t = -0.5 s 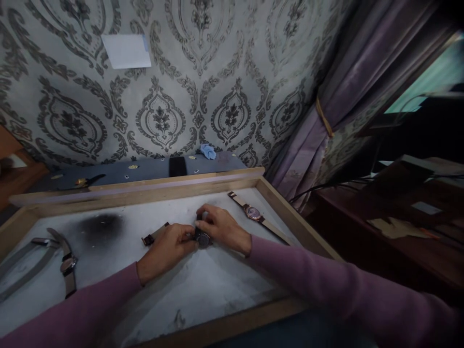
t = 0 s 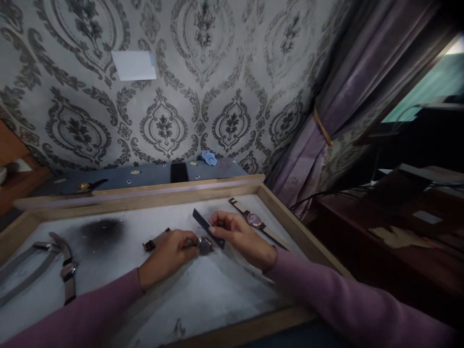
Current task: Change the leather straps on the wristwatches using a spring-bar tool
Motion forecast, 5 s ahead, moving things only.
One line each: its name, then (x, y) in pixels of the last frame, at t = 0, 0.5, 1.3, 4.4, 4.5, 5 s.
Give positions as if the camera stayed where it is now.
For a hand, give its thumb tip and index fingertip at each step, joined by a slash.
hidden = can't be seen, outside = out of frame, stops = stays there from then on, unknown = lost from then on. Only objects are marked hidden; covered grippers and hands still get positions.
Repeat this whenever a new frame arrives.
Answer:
right hand: (207, 228)/(209, 226) (222, 250)/(210, 251) (216, 248)/(209, 252) (215, 250)/(210, 254) (215, 250)/(208, 251) (218, 252)/(208, 247)

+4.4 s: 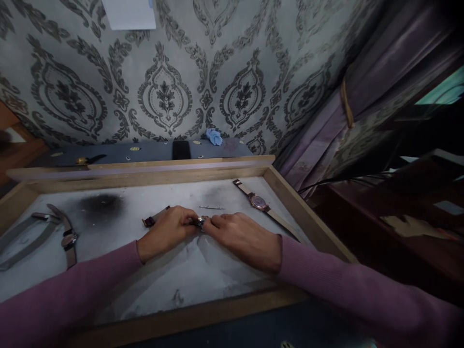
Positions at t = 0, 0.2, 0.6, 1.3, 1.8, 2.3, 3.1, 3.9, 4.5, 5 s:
silver wristwatch with a dark strap half: (200, 222) (201, 223) (204, 224) (210, 225) (211, 225) (211, 223) (207, 231) (212, 228) stops
left hand: (200, 228)/(203, 231) (200, 229)/(202, 233) (199, 230)/(204, 232) (201, 230)/(204, 235) (199, 232)/(205, 234) (200, 231)/(207, 232) (204, 236)/(204, 238) (212, 228)/(202, 233) (205, 222)/(201, 228) (203, 227)/(200, 232)
right hand: (216, 230)/(211, 234) (217, 230)/(209, 230) (220, 233)/(209, 227) (219, 238)/(202, 224) (221, 238)/(203, 228) (224, 235)/(202, 227) (214, 229)/(206, 217) (207, 226)/(208, 232) (212, 221)/(211, 228) (212, 222)/(211, 230)

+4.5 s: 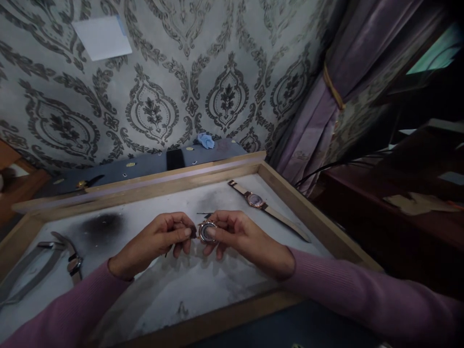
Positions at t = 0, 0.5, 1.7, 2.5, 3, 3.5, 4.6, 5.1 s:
silver wristwatch with a dark strap half: (207, 231) (205, 233) (206, 237) (207, 238) (204, 237) (204, 236) (206, 240) (205, 243)
left hand: (197, 230)/(196, 236) (196, 235)/(195, 241) (195, 238)/(195, 246) (195, 240)/(196, 246) (194, 235)/(194, 241) (195, 235)/(194, 241) (197, 239)/(196, 248) (199, 240)/(192, 254)
right hand: (201, 229)/(204, 235) (201, 230)/(204, 237) (203, 230)/(197, 232) (202, 231)/(197, 234) (200, 230)/(196, 232) (197, 232)/(195, 232) (201, 237)/(197, 235) (201, 241)/(189, 228)

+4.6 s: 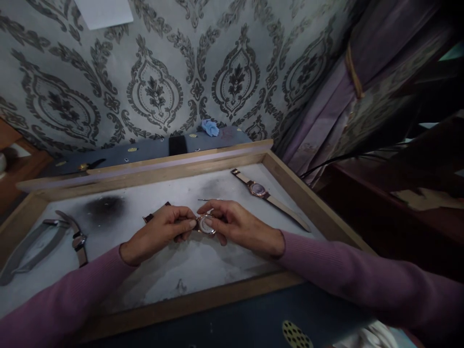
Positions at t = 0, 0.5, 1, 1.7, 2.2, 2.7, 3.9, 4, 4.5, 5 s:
silver wristwatch with a dark strap half: (207, 224) (205, 227) (202, 226) (204, 226) (203, 228) (201, 229) (195, 225) stops
thin metal spring-bar tool: (209, 199) (209, 199) (209, 199) (209, 199) hidden hidden hidden (206, 221) hidden hidden
left hand: (198, 223)/(196, 231) (200, 224)/(193, 237) (199, 221)/(191, 235) (196, 223)/(191, 237) (200, 222)/(193, 237) (197, 221)/(186, 237) (190, 217)/(179, 233) stops
right hand: (202, 221)/(198, 219) (202, 225)/(190, 212) (199, 223)/(196, 217) (200, 223)/(197, 223) (198, 224)/(190, 207) (195, 223)/(189, 206) (212, 211)/(200, 212) (212, 221)/(201, 228) (215, 227)/(207, 234) (211, 230)/(206, 235)

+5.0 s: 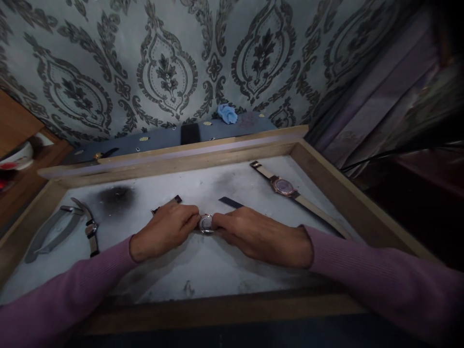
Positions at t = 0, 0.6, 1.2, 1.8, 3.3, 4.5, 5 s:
left hand: (199, 217)/(190, 230) (200, 217)/(190, 231) (201, 216)/(190, 229) (199, 217)/(188, 229) (190, 227)/(195, 231) (197, 224)/(195, 229) (195, 224)/(195, 229)

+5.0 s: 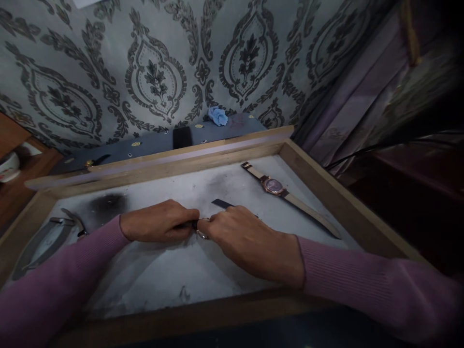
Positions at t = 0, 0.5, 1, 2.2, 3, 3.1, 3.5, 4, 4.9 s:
left hand: (188, 228)/(188, 234) (191, 229)/(189, 233) (191, 227)/(188, 232) (188, 231)/(187, 231) (192, 230)/(196, 232) (193, 230)/(196, 232) (194, 229)/(197, 231) (197, 223)/(194, 231) (200, 221)/(193, 230)

